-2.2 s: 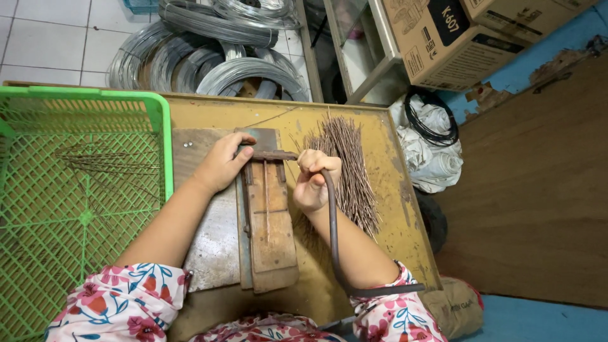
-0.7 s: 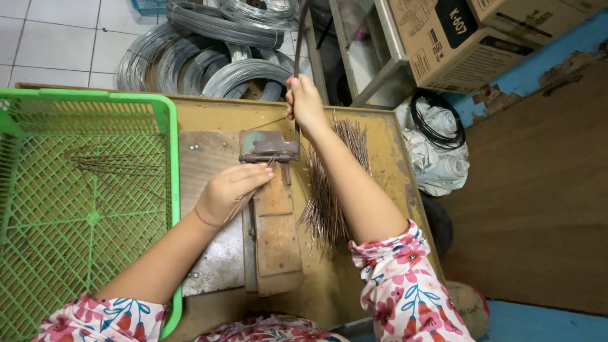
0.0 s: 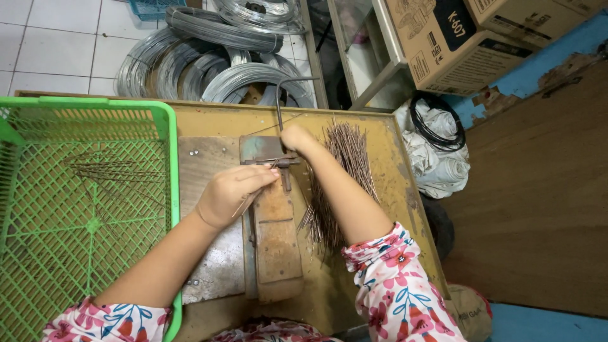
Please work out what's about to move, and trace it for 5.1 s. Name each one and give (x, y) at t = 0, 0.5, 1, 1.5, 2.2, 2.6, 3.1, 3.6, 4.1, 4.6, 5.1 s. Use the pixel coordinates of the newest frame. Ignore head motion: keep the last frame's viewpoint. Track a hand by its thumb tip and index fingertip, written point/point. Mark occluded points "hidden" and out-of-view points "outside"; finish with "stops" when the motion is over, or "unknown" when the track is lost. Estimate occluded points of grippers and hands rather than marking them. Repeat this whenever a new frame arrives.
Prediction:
small bunch of thin copper wires: (253, 190) (254, 184) (257, 186) (256, 187) (261, 186) (261, 156) (281, 121) (283, 167) (286, 172) (289, 168) (277, 173)
left hand: (266, 182)/(276, 179) (268, 176)/(278, 174) (269, 179)/(279, 175) (274, 175)/(281, 169) (273, 175)/(283, 169) (246, 171)/(255, 133) (233, 163)/(262, 162) (261, 156)/(270, 144) (283, 179)/(282, 162) (287, 185)/(285, 160) (287, 184)/(290, 169)
right hand: (288, 141)/(291, 142) (285, 128)/(287, 122) (279, 158)/(265, 156) (274, 159)/(268, 159) (267, 160)/(261, 157) (270, 135)/(263, 128) (313, 92)/(312, 80) (295, 143)/(293, 124) (294, 148)/(291, 130) (300, 147)/(296, 130) (286, 155)/(281, 149)

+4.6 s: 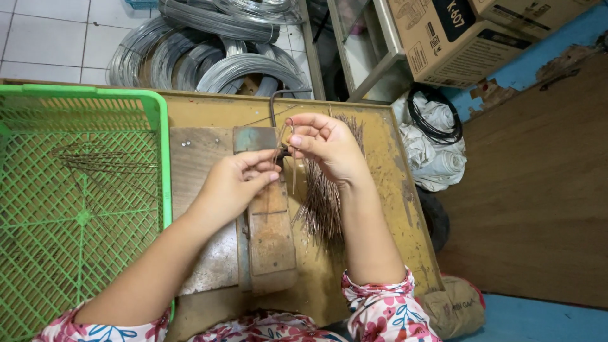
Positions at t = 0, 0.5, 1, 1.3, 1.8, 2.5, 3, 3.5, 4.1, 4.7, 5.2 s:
small bunch of thin copper wires: (281, 160) (269, 165) (274, 158) (267, 161) (232, 148) (95, 162) (81, 166) (84, 165) (110, 163) (110, 163) hidden
left hand: (280, 177)/(278, 151) (280, 175)/(283, 160) (258, 164)/(263, 144) (257, 167)/(257, 153) (242, 165)/(241, 154) (156, 187)/(117, 178) (95, 181)/(82, 177) (94, 187)/(81, 183) (121, 189)/(105, 180) (271, 169)/(282, 150) (340, 181)/(345, 171)
right hand: (292, 138)/(289, 121) (278, 147)/(274, 140) (277, 144)/(274, 133) (267, 147)/(266, 127) (245, 152)/(237, 131) (94, 167)/(79, 137) (91, 179)/(85, 167) (94, 172)/(96, 173) (126, 155)/(110, 141) (347, 174)/(351, 164) (334, 180)/(335, 179)

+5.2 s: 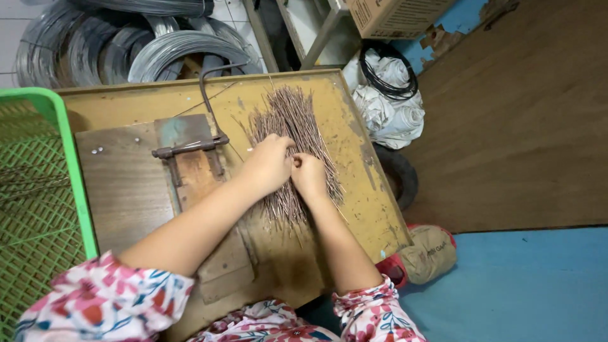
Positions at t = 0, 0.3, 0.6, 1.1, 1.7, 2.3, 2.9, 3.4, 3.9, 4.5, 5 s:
small bunch of thin copper wires: hidden hidden hidden (300, 159) (285, 141) (281, 146) (282, 148) (284, 140) (280, 144) (273, 76) (201, 73)
left hand: (289, 160)/(293, 149) (284, 165)/(282, 154) (280, 171)/(274, 167) (295, 152)/(293, 148) (284, 123)/(284, 116) (283, 120)/(282, 111) (285, 121)/(286, 112) (287, 131)/(287, 122) (290, 136)/(291, 125) (186, 125)/(187, 109) (150, 138)/(160, 125)
right hand: (290, 159)/(291, 158) (293, 167)/(295, 164) (302, 172)/(299, 167) (307, 176)/(308, 167) (282, 173)/(283, 163) (280, 179)/(280, 167) (277, 189)/(277, 175) (294, 166)/(296, 154) (281, 170)/(281, 160) (275, 77)/(275, 67) (198, 69)/(197, 62)

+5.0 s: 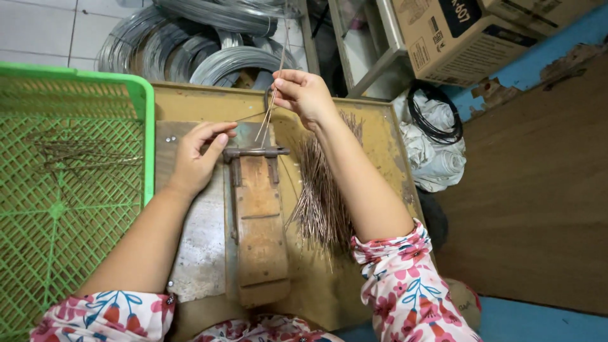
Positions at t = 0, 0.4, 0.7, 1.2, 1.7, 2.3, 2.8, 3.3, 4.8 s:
small bunch of thin copper wires: (276, 84) (261, 102) (255, 123) (252, 136) (257, 137) (252, 135) (254, 138) (256, 135) (263, 141)
left hand: (226, 135)/(236, 124) (235, 141)/(244, 135) (234, 143)/(242, 136) (231, 140)/(238, 132) (249, 113)/(246, 105) (256, 124)/(249, 116) (257, 125)/(251, 116) (259, 125)/(256, 113) (265, 126)/(262, 114)
right hand: (276, 79)/(275, 73) (258, 97)/(258, 93) (253, 120)/(252, 117) (251, 141)/(249, 135) (257, 143)/(256, 139) (258, 145)/(261, 127) (255, 211)/(268, 196) (261, 210)/(259, 201) (281, 127)/(287, 131)

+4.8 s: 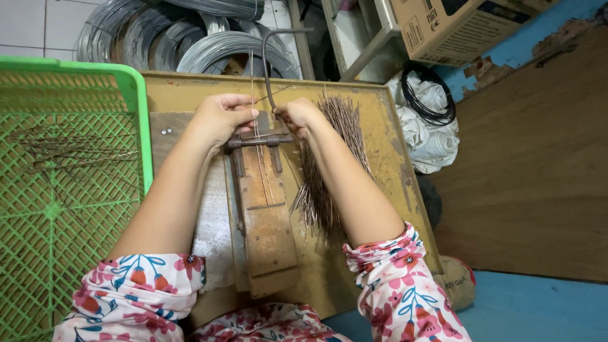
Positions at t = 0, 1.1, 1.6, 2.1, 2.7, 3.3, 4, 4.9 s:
bent metal lever handle of the wire bender: (267, 78) (266, 90) (266, 90) (266, 90) (266, 90) (266, 90) (269, 58) (290, 33)
small bunch of thin copper wires: (257, 128) (258, 128) (258, 125) (260, 127) (261, 125) (257, 128) (255, 123) (265, 177)
left hand: (259, 113)/(255, 100) (262, 112)/(260, 100) (263, 113)/(261, 101) (263, 111)/(260, 102) (258, 114)/(259, 102) (258, 115)/(257, 102) (257, 115)/(257, 100) (227, 72)/(240, 45)
right hand: (275, 113)/(281, 117) (262, 206)/(268, 191) (272, 206)/(273, 200) (271, 207)/(268, 199) (260, 218)/(262, 204) (278, 122)/(278, 133) (269, 96)/(270, 97) (282, 51)/(280, 50)

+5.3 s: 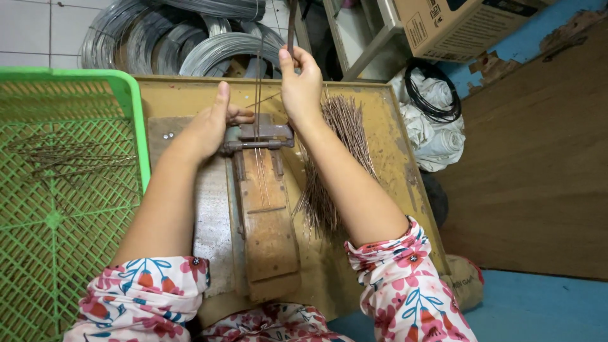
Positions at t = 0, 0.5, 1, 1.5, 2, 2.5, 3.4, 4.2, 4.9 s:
bent metal lever handle of the wire bender: (291, 28) (323, 49) (341, 237) (330, 249) (338, 238) (362, 131) (271, 41) (265, 67) (267, 89)
small bunch of thin copper wires: (257, 133) (257, 133) (257, 133) (257, 133) (257, 133) (257, 133) (250, 163) (244, 154) (227, 158)
left hand: (225, 83)/(255, 116) (229, 83)/(256, 117) (230, 90)/(253, 115) (233, 90)/(254, 115) (232, 90)/(253, 115) (230, 91)/(254, 115) (255, 154)/(236, 175) (254, 159)/(243, 172) (251, 145)/(246, 158)
right hand: (283, 50)/(282, 46) (300, 76)/(302, 65) (302, 176)/(307, 175) (312, 217)/(308, 211) (315, 182)/(299, 180) (317, 81)/(300, 96) (270, 78)/(266, 88) (269, 103)/(274, 107) (265, 140)/(254, 132)

